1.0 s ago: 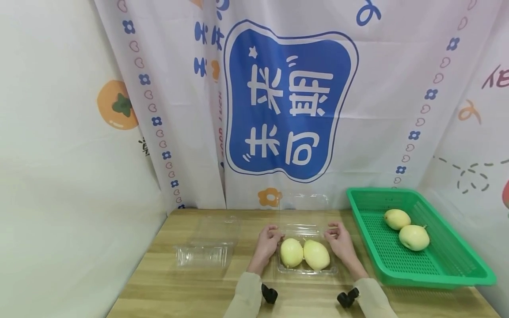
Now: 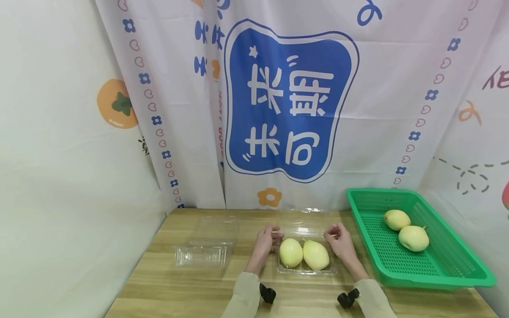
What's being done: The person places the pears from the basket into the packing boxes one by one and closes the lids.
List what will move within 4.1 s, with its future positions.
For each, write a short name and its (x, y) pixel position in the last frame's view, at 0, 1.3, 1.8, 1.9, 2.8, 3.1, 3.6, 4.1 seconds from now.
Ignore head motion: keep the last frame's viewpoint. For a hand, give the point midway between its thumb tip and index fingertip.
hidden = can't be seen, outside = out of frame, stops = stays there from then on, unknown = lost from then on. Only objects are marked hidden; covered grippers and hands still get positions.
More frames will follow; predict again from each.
clear plastic box with two pears: (305, 246) (305, 253) stops
left hand: (268, 226) (272, 230) (272, 233) stops
right hand: (320, 232) (325, 233) (324, 234) (323, 234) (322, 243) (323, 249) (324, 256) (323, 254)

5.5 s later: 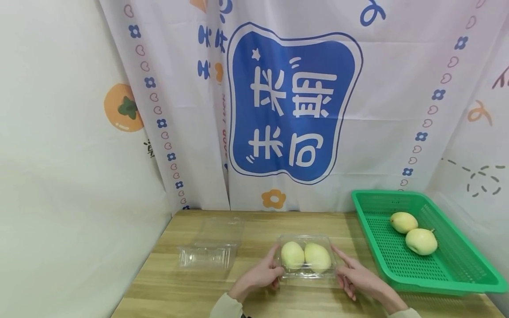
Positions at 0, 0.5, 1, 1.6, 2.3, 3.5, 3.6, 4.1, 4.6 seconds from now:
clear plastic box with two pears: (306, 257) (306, 256) (305, 256) (304, 252) (304, 242) (301, 227) (301, 225) (302, 221) (301, 220)
left hand: (274, 256) (275, 255) (274, 255) (274, 252) (275, 244) (274, 229) (274, 228) (274, 223) (275, 221)
right hand: (325, 256) (325, 256) (325, 256) (325, 254) (323, 246) (318, 231) (318, 230) (318, 226) (318, 224)

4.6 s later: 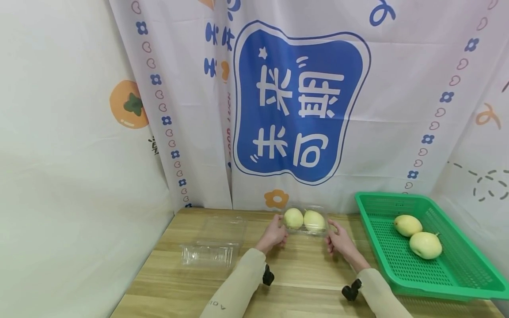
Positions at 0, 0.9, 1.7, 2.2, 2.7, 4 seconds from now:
left hand: (278, 221) (274, 224) (258, 214) (239, 211) (214, 208) (188, 223)
right hand: (321, 225) (322, 225) (298, 229) (277, 232) (258, 236) (231, 244)

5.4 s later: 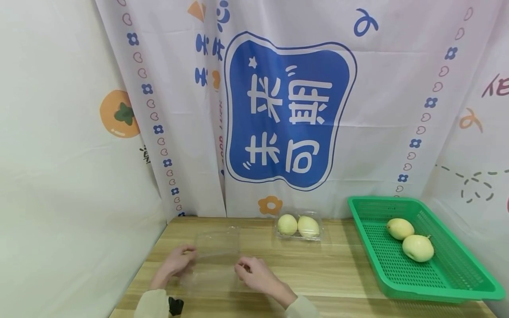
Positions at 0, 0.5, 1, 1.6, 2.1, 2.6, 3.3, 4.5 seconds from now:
empty clear plastic box: (213, 258) (219, 260) (225, 265) (236, 270) (246, 272) (253, 276) (262, 282) (287, 283)
left hand: (190, 250) (198, 255) (204, 256) (214, 258) (224, 261) (230, 265) (237, 273) (262, 277)
right hand: (228, 270) (233, 271) (242, 273) (253, 280) (260, 273) (267, 265) (276, 274) (302, 280)

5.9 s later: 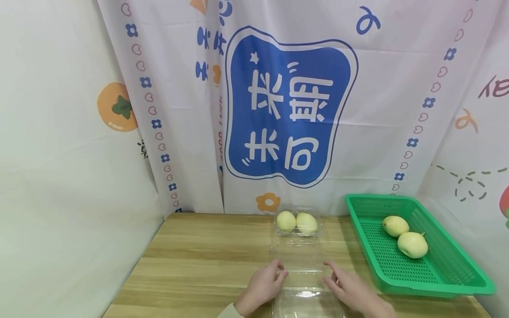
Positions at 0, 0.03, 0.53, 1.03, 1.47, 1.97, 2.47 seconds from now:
right hand: (314, 270) (315, 268) (322, 244) (335, 213) (347, 197) (359, 195) (365, 203)

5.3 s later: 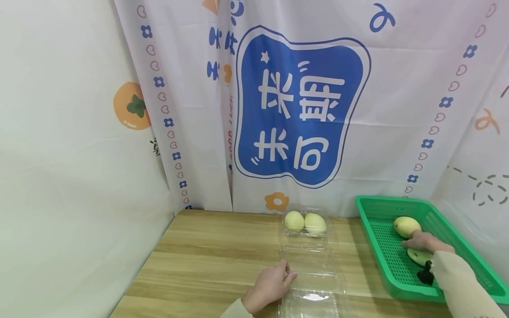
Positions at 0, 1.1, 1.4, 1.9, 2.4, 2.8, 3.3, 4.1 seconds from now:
yellow pear: hidden (416, 243) (412, 240) (401, 235) (389, 238) (371, 246) (356, 261) (340, 292)

